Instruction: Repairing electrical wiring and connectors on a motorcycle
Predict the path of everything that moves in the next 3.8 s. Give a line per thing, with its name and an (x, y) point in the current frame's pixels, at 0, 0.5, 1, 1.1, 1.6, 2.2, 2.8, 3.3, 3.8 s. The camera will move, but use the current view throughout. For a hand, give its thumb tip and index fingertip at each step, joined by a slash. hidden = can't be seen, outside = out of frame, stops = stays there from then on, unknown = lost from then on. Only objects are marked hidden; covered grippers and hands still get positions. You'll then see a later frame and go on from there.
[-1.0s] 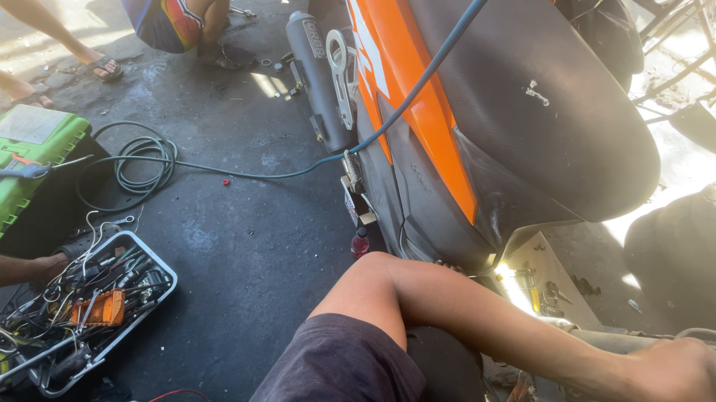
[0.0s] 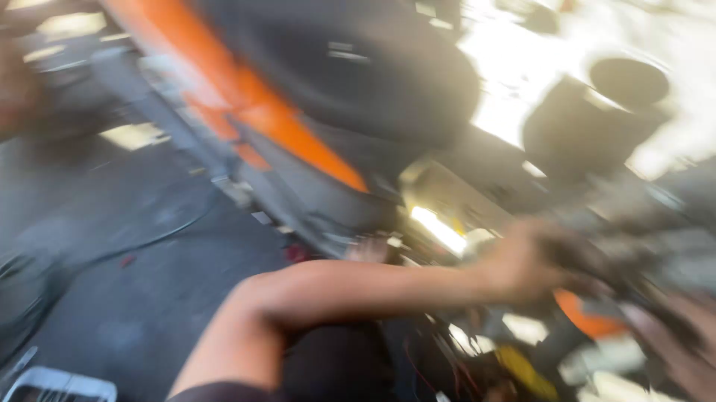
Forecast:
left hand: (611, 296)/(614, 279) (639, 321)/(635, 299) (640, 321)/(640, 301) (637, 320)/(639, 300) (632, 313)/(637, 294) (646, 312)/(646, 292) (635, 307)/(644, 293) (640, 301)/(648, 290) (639, 313)/(640, 293)
right hand: (642, 322)/(632, 311) (662, 337)/(657, 321) (657, 345)/(652, 330) (656, 345)/(655, 338) (650, 346)/(655, 364) (666, 345)/(661, 352) (650, 344)/(664, 361) (670, 336)/(661, 321) (667, 338)/(657, 320)

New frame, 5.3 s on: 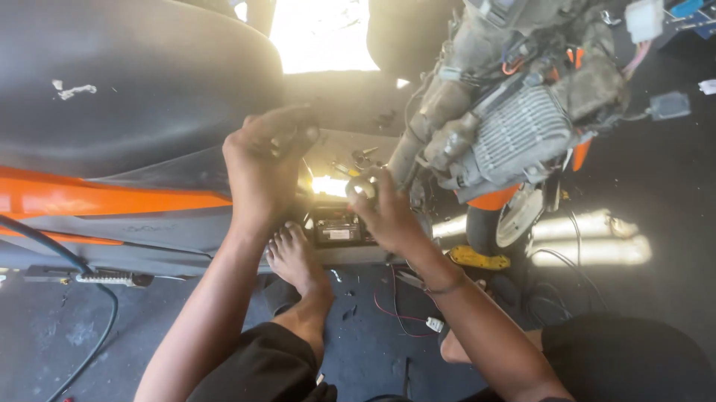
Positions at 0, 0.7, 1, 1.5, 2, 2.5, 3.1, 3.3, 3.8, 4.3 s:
short strip of black tape: (300, 132) (302, 144) (342, 164) (413, 173) (441, 149) (582, 95) hidden hidden hidden hidden
left hand: (314, 133)/(314, 115) (320, 153)/(309, 136) (349, 172)/(335, 150) (404, 177)/(405, 165) (433, 151)/(430, 142) (409, 103)/(423, 93) (479, 61)/(474, 44) (472, 64)/(473, 48) (474, 70)/(474, 59) (467, 69)/(469, 59)
right hand: (352, 196)/(362, 176) (342, 194)/(354, 175) (340, 175)/(349, 150) (410, 189)/(417, 160) (446, 175)/(449, 138) (561, 96)/(557, 86) (504, 60)/(511, 77) (502, 63)/(506, 74) (496, 62)/(507, 75) (495, 62)/(509, 77)

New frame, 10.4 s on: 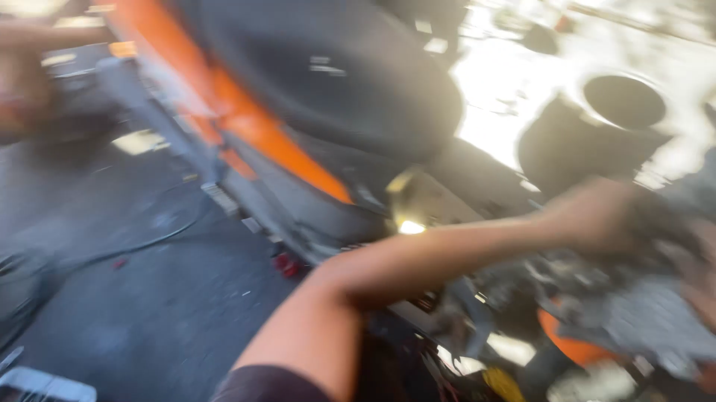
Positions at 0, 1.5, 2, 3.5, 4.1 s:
left hand: (647, 249)/(664, 228) (666, 240)/(686, 223) (651, 240)/(667, 214) (657, 240)/(669, 232) (661, 247)/(685, 231)
right hand: (664, 244)/(658, 231) (697, 245)/(689, 251) (686, 241)/(686, 239) (693, 250)/(695, 254) (697, 246)/(684, 246)

